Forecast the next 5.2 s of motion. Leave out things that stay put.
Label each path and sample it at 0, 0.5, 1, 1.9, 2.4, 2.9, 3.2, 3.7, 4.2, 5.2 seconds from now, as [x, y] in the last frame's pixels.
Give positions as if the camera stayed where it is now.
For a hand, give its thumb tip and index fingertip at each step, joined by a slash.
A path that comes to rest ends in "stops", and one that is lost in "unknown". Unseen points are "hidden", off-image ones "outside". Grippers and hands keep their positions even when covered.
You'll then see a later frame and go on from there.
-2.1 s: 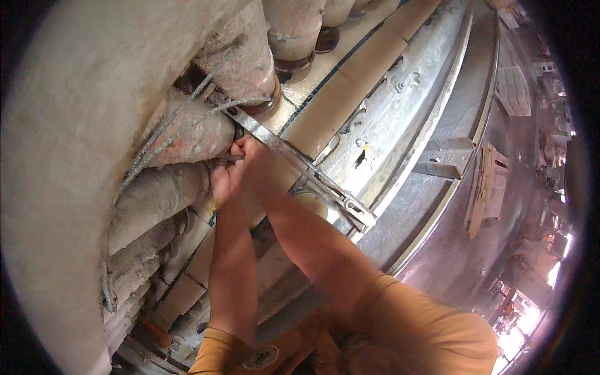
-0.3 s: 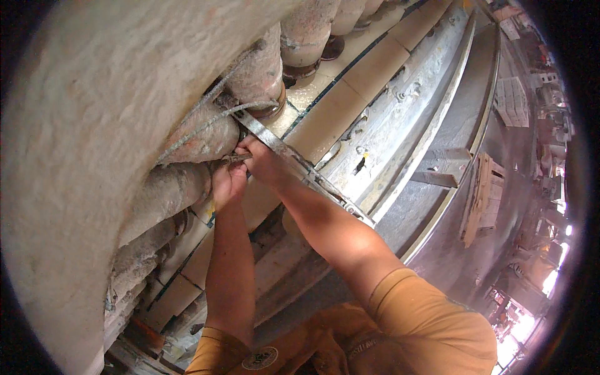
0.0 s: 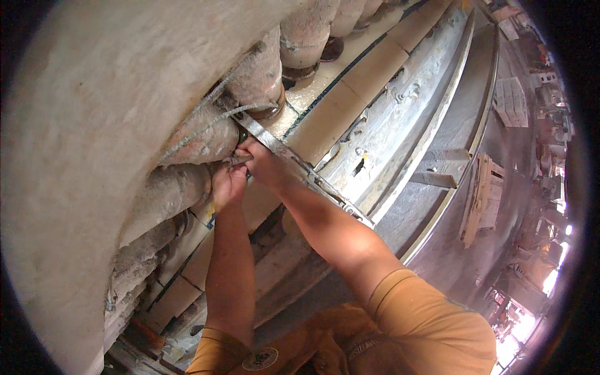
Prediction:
rusty brown disc with center hole: hidden hidden hidden hidden [243, 187] [241, 231] [248, 244] [260, 273] [267, 288] [279, 295]
small open-end wrench: [240, 159] [240, 159] [244, 158] [244, 160] [241, 163] [235, 158] [280, 183] [305, 277] stops
left hand: [225, 158]/[225, 147] [223, 159]/[223, 148] [229, 157]/[226, 145] [228, 160]/[235, 148] [232, 183]/[245, 172] [237, 238]/[236, 224] [242, 252]/[240, 244] [261, 284]/[260, 271] [273, 302]/[261, 280] [291, 311]/[277, 294]
right hand: [237, 153]/[240, 148] [238, 156]/[240, 151] [239, 152]/[241, 144] [242, 153]/[247, 145] [240, 153]/[246, 144] [241, 158]/[245, 149] [277, 193]/[279, 184] [301, 285]/[299, 276] [307, 288]/[308, 279] [305, 287]/[314, 282]

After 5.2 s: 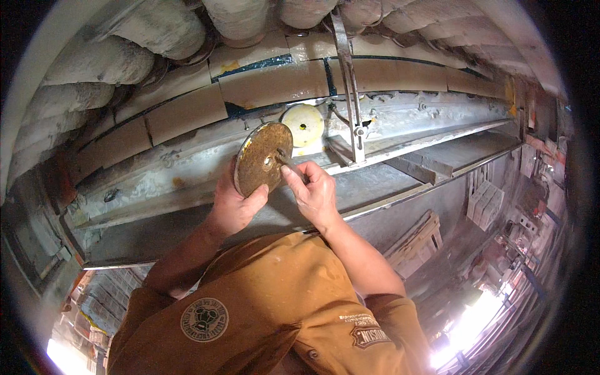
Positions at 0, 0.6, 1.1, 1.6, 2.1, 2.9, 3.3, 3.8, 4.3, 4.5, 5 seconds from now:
rusty brown disc with center hole: [264, 159] [261, 155] [255, 154] [252, 154] [258, 161] [260, 168] [263, 173] [268, 178] [275, 176] stops
small open-end wrench: [292, 167] [291, 169] [286, 169] [299, 152] [306, 147] [317, 157] [308, 159] [294, 173] [306, 154] stops
left hand: [264, 186]/[263, 158] [261, 180]/[263, 155] [255, 178]/[252, 147] [248, 177]/[251, 144] [252, 184]/[256, 151] [248, 188]/[256, 157] [251, 192]/[260, 164] [257, 198]/[263, 171] [266, 196]/[271, 174] [268, 196]/[271, 174] [264, 193]/[267, 170]
right hand: [287, 172]/[294, 175] [287, 178]/[292, 170] [288, 177]/[292, 170] [295, 164]/[291, 157] [304, 160]/[294, 154] [310, 169]/[303, 162] [300, 170]/[301, 163] [299, 178]/[302, 168] [299, 163]/[303, 173] [302, 157]/[298, 174] [312, 157]/[300, 172]

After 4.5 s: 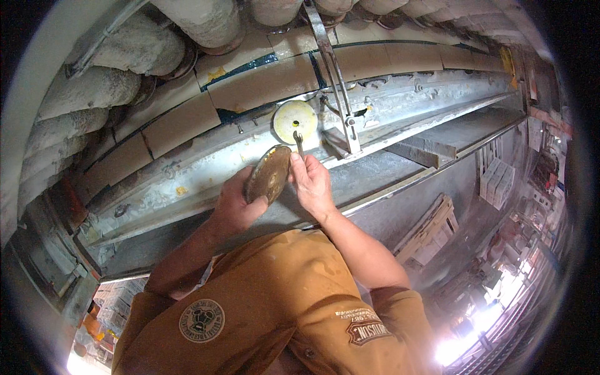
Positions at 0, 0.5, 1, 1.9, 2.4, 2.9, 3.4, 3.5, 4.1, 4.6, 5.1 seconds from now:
rusty brown disc with center hole: [269, 175] [267, 174] [266, 175] [266, 173] [268, 174] [264, 175] [258, 172] [256, 171] [247, 171] [257, 168] [221, 150]
small open-end wrench: [300, 149] [300, 153] [302, 161] [306, 157] [305, 154] [310, 155] [298, 153] [295, 152] [295, 156] [293, 162] [303, 164]
small dark bolt: hidden hidden hidden hidden hidden [292, 167] [279, 163] [276, 162] [273, 171] [271, 178] [284, 177]
left hand: [263, 197]/[264, 175] [259, 194]/[260, 171] [258, 196]/[260, 173] [259, 193]/[260, 174] [261, 190]/[261, 177] [261, 178]/[258, 171] [254, 175]/[255, 168] [251, 176]/[254, 168] [243, 174]/[246, 166] [249, 172]/[257, 164] [217, 152]/[222, 149]
right hand: [293, 155]/[292, 172] [304, 154]/[294, 170] [294, 168]/[301, 163] [293, 159]/[296, 172] [299, 160]/[294, 174] [300, 166]/[297, 176] [286, 162]/[283, 169] [284, 162]/[281, 167] [281, 168]/[281, 172] [278, 175]/[280, 175] [290, 175]/[290, 176]

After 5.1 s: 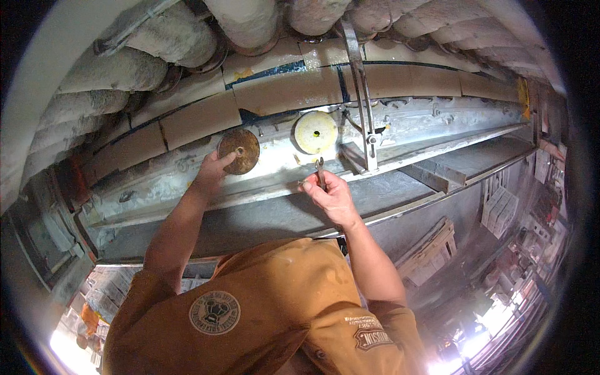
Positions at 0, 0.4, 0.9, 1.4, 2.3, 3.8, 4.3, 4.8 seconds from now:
small open-end wrench: [321, 175] [319, 175] [308, 178] [303, 177] [363, 198] [366, 186] stops
small dark bolt: [301, 186] [298, 184] [288, 187] hidden hidden hidden hidden [207, 136]
left hand: [235, 153]/[239, 150] [229, 150]/[225, 146] [266, 171]/[266, 161] [283, 181]/[282, 183] [226, 187]/[230, 185] [211, 131]/[216, 127] [198, 146]/[200, 143] [203, 147]/[206, 140]
right hand: [307, 185]/[306, 185] [305, 182]/[305, 184] [294, 187]/[295, 187] [290, 188]/[294, 186] [359, 198]/[365, 200] [366, 190]/[372, 195] stops

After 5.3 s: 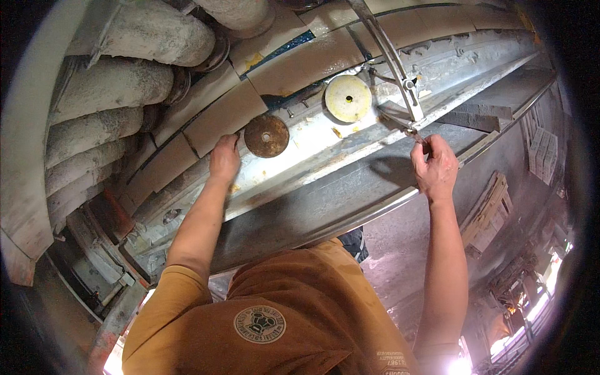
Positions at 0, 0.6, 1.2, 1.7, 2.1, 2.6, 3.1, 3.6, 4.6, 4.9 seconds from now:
rusty brown disc with center hole: [266, 136] [266, 136] [266, 136] [273, 136] [267, 171] [285, 198] [289, 201] [289, 201] [271, 185] [252, 180]
small open-end wrench: [419, 140] [419, 140] [419, 141] [419, 139] [356, 163] [319, 169] [313, 174] [313, 174] [318, 173] [327, 157]
left hand: [234, 145]/[235, 137] [228, 148]/[230, 137] [252, 144]/[239, 146] [265, 138]/[264, 135] [259, 171]/[271, 165] [282, 198]/[287, 189] [289, 201]/[291, 191] [289, 202]/[287, 193] [271, 188]/[266, 187] [250, 178]/[251, 173]
right hand: [420, 143]/[427, 150] [420, 144]/[428, 149] [419, 144]/[426, 149] [418, 144]/[426, 146] [344, 167]/[351, 155] [311, 175]/[318, 164] [311, 178]/[317, 167] [311, 178]/[321, 172] [312, 183]/[316, 189] [323, 164]/[312, 174]

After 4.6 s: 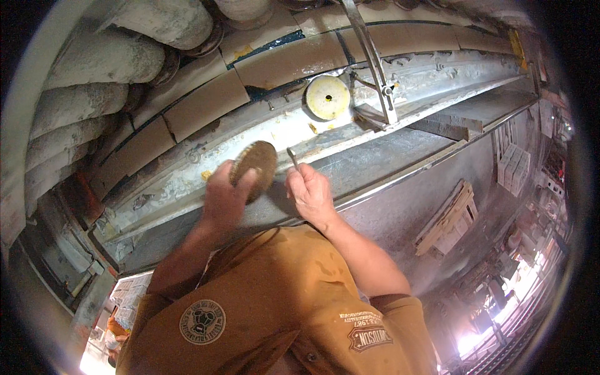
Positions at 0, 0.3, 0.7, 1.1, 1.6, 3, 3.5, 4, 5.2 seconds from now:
rusty brown disc with center hole: [253, 171] [236, 164] [247, 171] [241, 167] [237, 163] [233, 162] [235, 161] [227, 168] [231, 164]
small open-end wrench: [295, 163] [306, 148] [304, 144] [288, 124] [291, 113] [291, 114] [292, 113] [293, 108] [270, 105]
left hand: [251, 174]/[245, 173] [232, 162]/[232, 158] [244, 167]/[242, 167] [237, 164]/[235, 163] [232, 160]/[234, 157] [229, 160]/[230, 157] [231, 161]/[231, 158] [224, 168]/[218, 164] [233, 177]/[225, 169]
right hand: [289, 172]/[292, 178] [302, 154]/[290, 163] [302, 149]/[291, 158] [289, 132]/[294, 133] [295, 121]/[298, 117] [300, 120]/[304, 119] [298, 122]/[301, 117] [294, 114]/[299, 108] [275, 104]/[273, 100]

